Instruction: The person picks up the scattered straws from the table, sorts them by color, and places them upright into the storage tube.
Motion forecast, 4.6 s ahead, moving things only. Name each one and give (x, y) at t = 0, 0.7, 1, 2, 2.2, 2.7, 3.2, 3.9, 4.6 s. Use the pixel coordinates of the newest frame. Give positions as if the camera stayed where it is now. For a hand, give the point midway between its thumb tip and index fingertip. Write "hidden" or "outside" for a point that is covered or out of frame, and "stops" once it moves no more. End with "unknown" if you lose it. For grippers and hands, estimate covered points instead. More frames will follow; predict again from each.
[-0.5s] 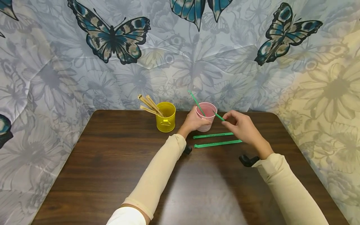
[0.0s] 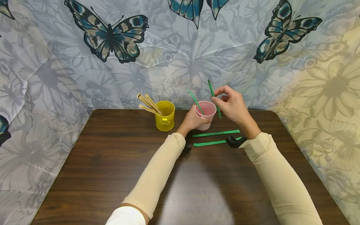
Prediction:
green wrapped straw: (214, 99) (199, 102) (198, 104) stops
green wrapped straw: (219, 142) (219, 142) (219, 142) (219, 142) (219, 142) (218, 142) (220, 145) (222, 135) (217, 105)
right hand: (218, 97) (201, 99) (201, 103) (217, 127) (217, 134) (216, 143) (218, 146) (226, 136) (219, 101)

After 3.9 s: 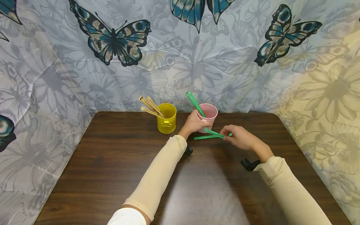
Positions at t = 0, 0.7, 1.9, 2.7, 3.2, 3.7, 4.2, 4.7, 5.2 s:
green wrapped straw: (224, 137) (218, 108) (199, 111) stops
green wrapped straw: (218, 136) (218, 136) (218, 136) (218, 136) (218, 136) (218, 139) (221, 141) (223, 133) (221, 111)
right hand: (228, 138) (221, 104) (204, 105) (219, 130) (222, 136) (219, 140) (221, 141) (225, 132) (225, 111)

